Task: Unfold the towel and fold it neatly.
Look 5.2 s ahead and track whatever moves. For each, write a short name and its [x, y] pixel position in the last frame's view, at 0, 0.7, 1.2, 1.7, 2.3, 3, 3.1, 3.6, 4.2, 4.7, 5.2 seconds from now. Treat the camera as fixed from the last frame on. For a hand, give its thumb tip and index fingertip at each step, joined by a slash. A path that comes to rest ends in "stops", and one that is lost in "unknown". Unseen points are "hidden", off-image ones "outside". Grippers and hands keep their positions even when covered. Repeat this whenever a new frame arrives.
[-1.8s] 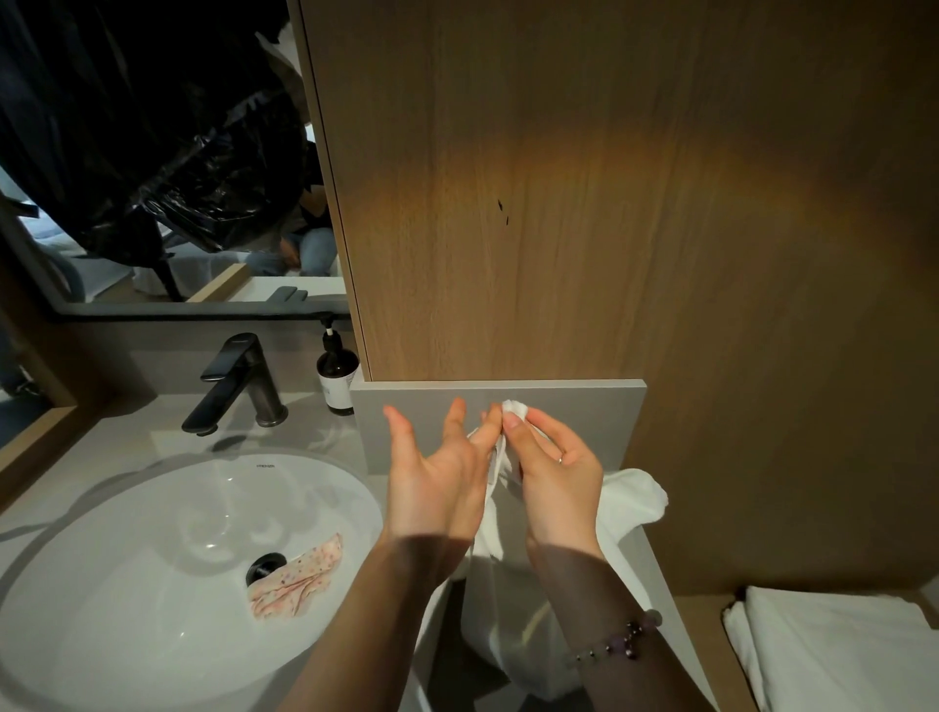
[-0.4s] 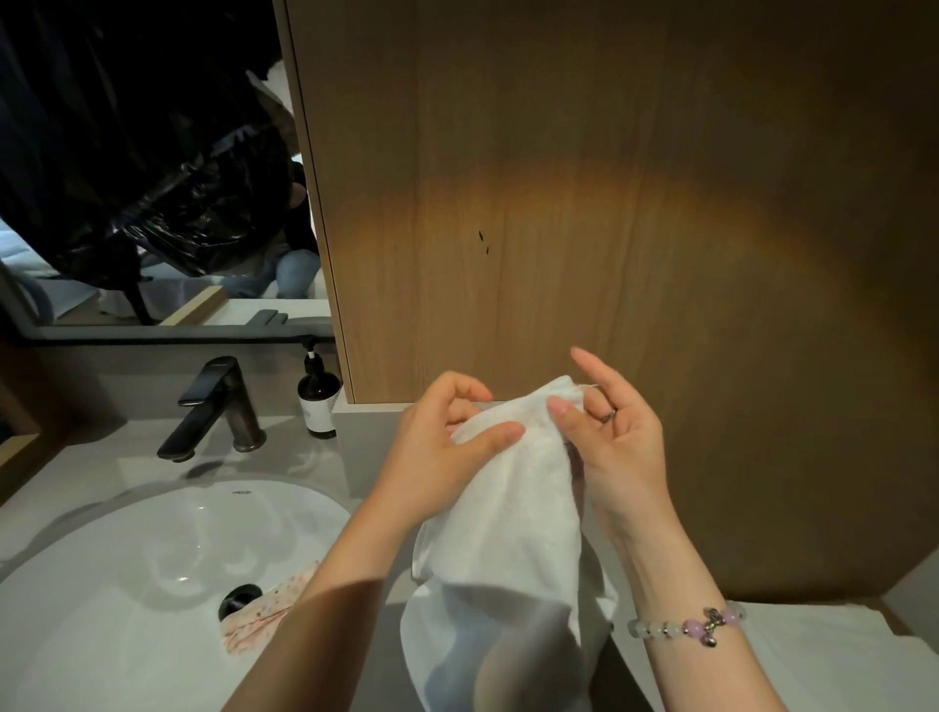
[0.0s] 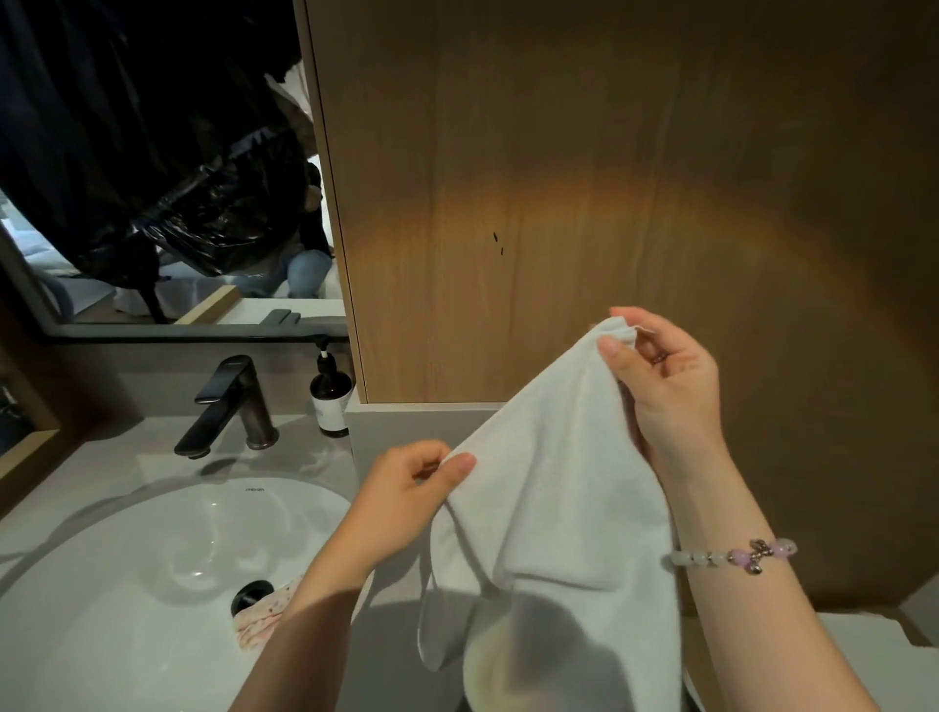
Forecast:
white towel: [558, 529] [587, 523] [514, 524] [573, 653] hidden outside outside [496, 676] [492, 604] [496, 607] [491, 644]
left hand: [474, 452]/[443, 494] [392, 535]/[365, 569] [315, 447]/[321, 440] [309, 501]/[319, 522] outside outside [265, 645]/[276, 653] [347, 508]/[350, 517] [363, 491]/[345, 481] [361, 495]/[336, 499] [321, 579]/[296, 580]
right hand: [598, 341]/[606, 312] [698, 320]/[704, 291] [717, 370]/[730, 344] [903, 474]/[915, 440] outside [829, 635]/[823, 595] [768, 584]/[767, 552] [651, 498]/[650, 485] [607, 488]/[608, 479] [603, 493]/[612, 491] [634, 531]/[644, 545]

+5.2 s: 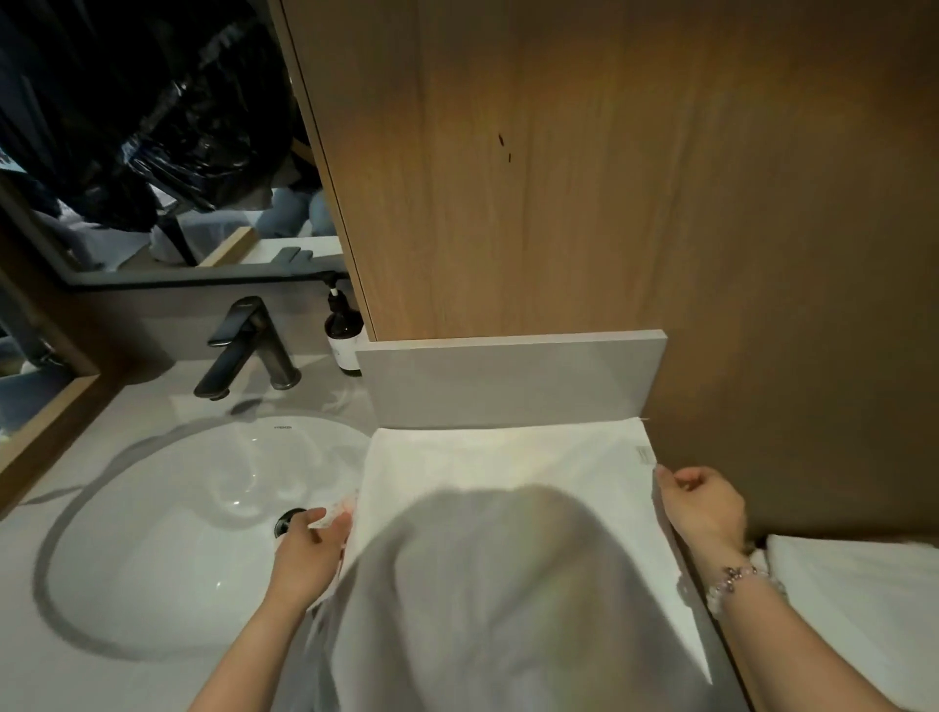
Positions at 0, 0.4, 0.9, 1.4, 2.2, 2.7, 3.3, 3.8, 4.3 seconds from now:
white towel: [511, 573] [518, 622] [517, 620] [521, 608] [524, 606] [524, 604] [535, 650] [525, 620] [526, 562]
left hand: [344, 512]/[322, 512] [352, 571]/[340, 574] [363, 567]/[346, 558] [350, 560]/[344, 559] [351, 524]/[354, 556] [355, 527]/[345, 543] [368, 629]/[342, 610] outside [406, 463]/[395, 510]
right hand: [662, 467]/[673, 480] [660, 543]/[672, 577] [631, 533]/[610, 528] [641, 526]/[620, 519] [668, 512]/[678, 515] [683, 527]/[678, 536] [702, 613]/[689, 595] [685, 584]/[679, 562] [707, 588]/[692, 551]

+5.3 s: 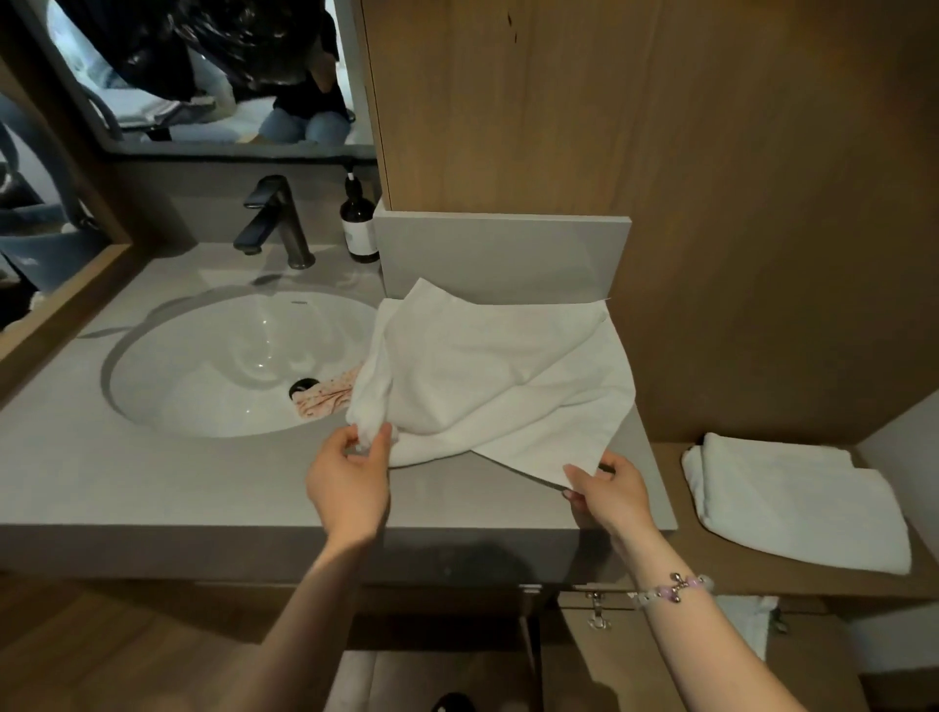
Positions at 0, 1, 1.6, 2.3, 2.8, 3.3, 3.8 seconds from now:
white towel: [496, 382] [518, 411] [515, 414] [515, 424] [514, 430] [513, 422] [509, 419]
left hand: [379, 419]/[371, 434] [379, 434]/[366, 450] [367, 472]/[367, 482] [357, 497]/[352, 530] [354, 501]/[343, 533] [357, 453]/[346, 456] [324, 429]/[309, 417]
right hand: [569, 464]/[583, 457] [640, 491]/[640, 500] [545, 513]/[547, 531] [559, 527]/[556, 549] [579, 516]/[582, 565] [476, 492]/[474, 458] [470, 496]/[500, 423]

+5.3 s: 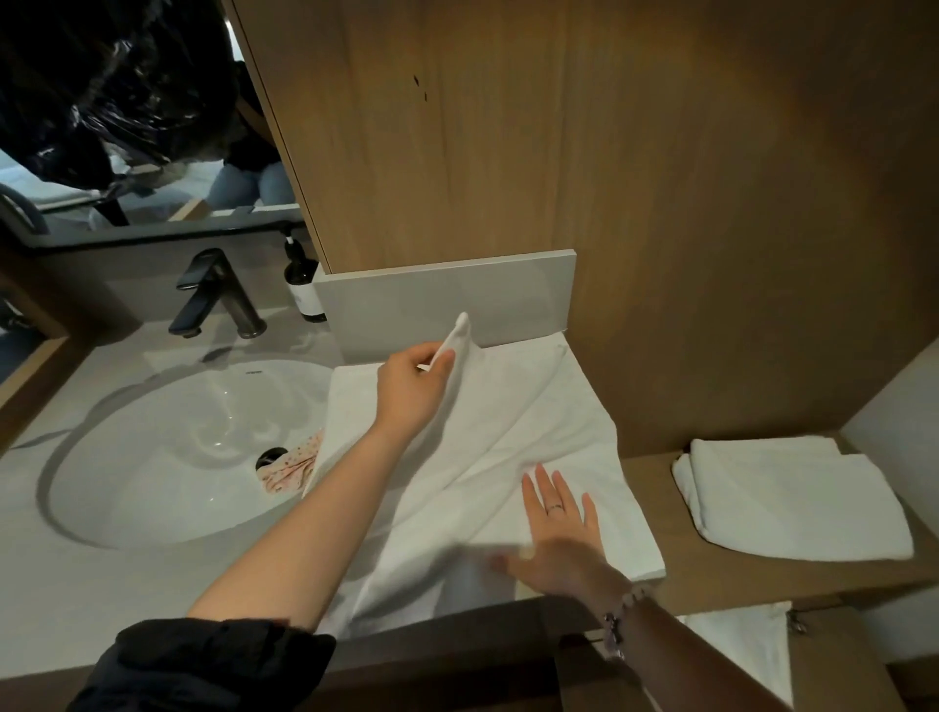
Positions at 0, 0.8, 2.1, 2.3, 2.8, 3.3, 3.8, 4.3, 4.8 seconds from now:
white towel: [484, 477] [462, 486] [475, 480] [474, 486] [473, 493] [473, 497] [484, 494] [465, 492] [465, 492]
left hand: [445, 350]/[456, 356] [622, 506]/[622, 500] [323, 621]/[319, 626] [293, 650]/[311, 661] [317, 677]/[325, 666] [319, 677]/[317, 666] [312, 679]/[318, 676] [304, 594]/[265, 577] [424, 555]/[394, 506]
right hand: [482, 542]/[525, 464] [653, 552]/[639, 543] [653, 558]/[656, 543] [657, 556]/[660, 544] [647, 574]/[653, 566] [652, 575]/[670, 548] [370, 579]/[369, 524] [431, 503]/[446, 454] [479, 518]/[494, 464]

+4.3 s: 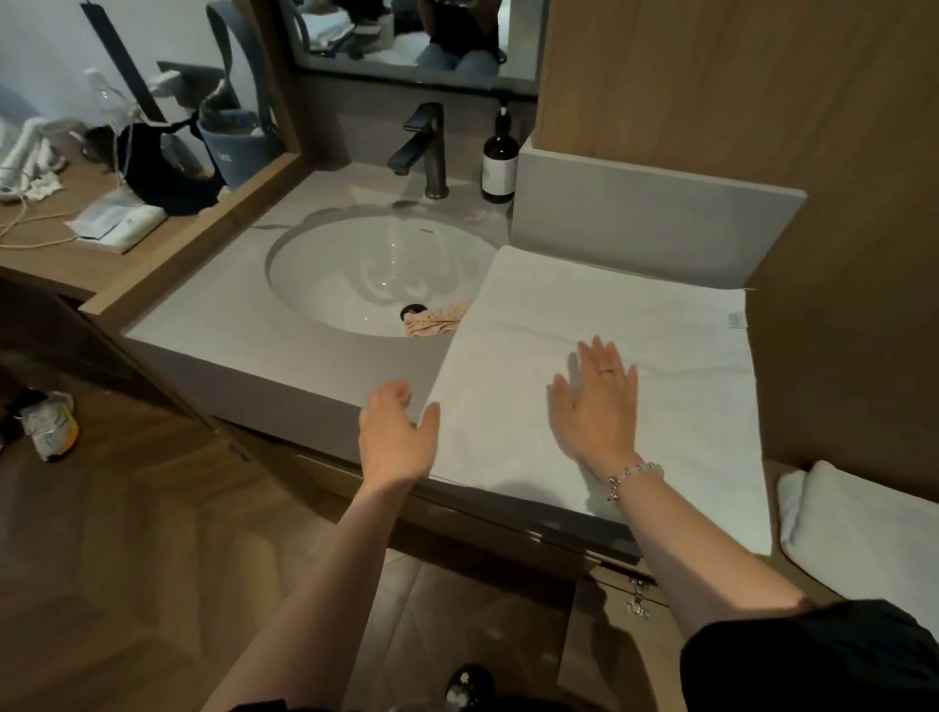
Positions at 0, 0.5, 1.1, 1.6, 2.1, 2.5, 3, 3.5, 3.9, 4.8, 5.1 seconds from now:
left hand: [447, 395]/[419, 374] [540, 416]/[524, 371] [539, 390]/[505, 351] [598, 353]/[594, 323] [609, 371]/[595, 327] [609, 384]/[592, 337] [611, 358]/[595, 324] [475, 302]/[463, 309] [471, 323]/[460, 326] [462, 294]/[448, 311] [460, 296]/[455, 314]
right hand: [565, 375]/[590, 343] [599, 407]/[627, 371] [702, 421]/[762, 394] [621, 379]/[643, 345] [616, 365]/[633, 345] [635, 341]/[636, 318] [656, 353]/[679, 332] [732, 381]/[758, 386] [730, 381]/[742, 394] [735, 355]/[735, 360] [754, 358]/[744, 365]

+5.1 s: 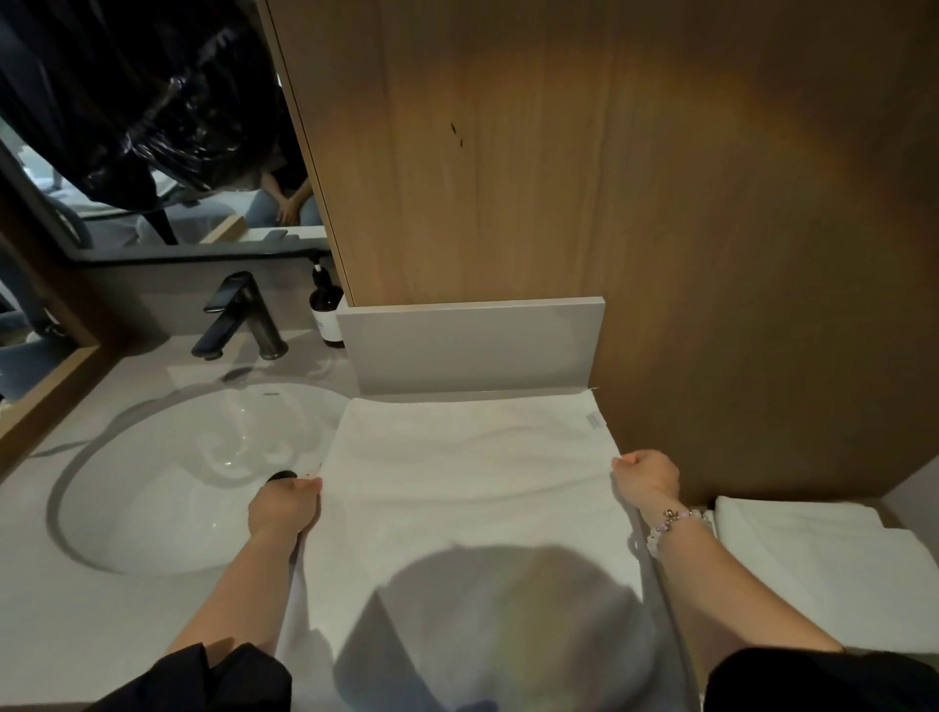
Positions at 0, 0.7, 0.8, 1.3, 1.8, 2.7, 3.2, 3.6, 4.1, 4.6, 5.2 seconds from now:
white towel: [477, 543] [480, 502] [485, 500] [482, 524] [479, 544] [470, 559] [478, 566] [481, 580] [479, 572] [480, 564] [486, 576]
left hand: [309, 479]/[308, 502] [342, 410]/[343, 431] [345, 411]/[346, 430] [326, 467]/[331, 497] [317, 499]/[313, 519] [296, 610]/[284, 656] [288, 678]/[278, 686] outside outside/[292, 708] [295, 700]/[290, 702] outside/[321, 695]
right hand: [619, 458]/[614, 464] [595, 404]/[591, 418] [597, 403]/[597, 423] [601, 445]/[612, 450] [618, 481]/[628, 474] [644, 594]/[675, 589] [688, 651]/[689, 623] [679, 696]/[699, 675] [663, 697]/[661, 655] [689, 670]/[672, 638] [683, 687]/[670, 665]

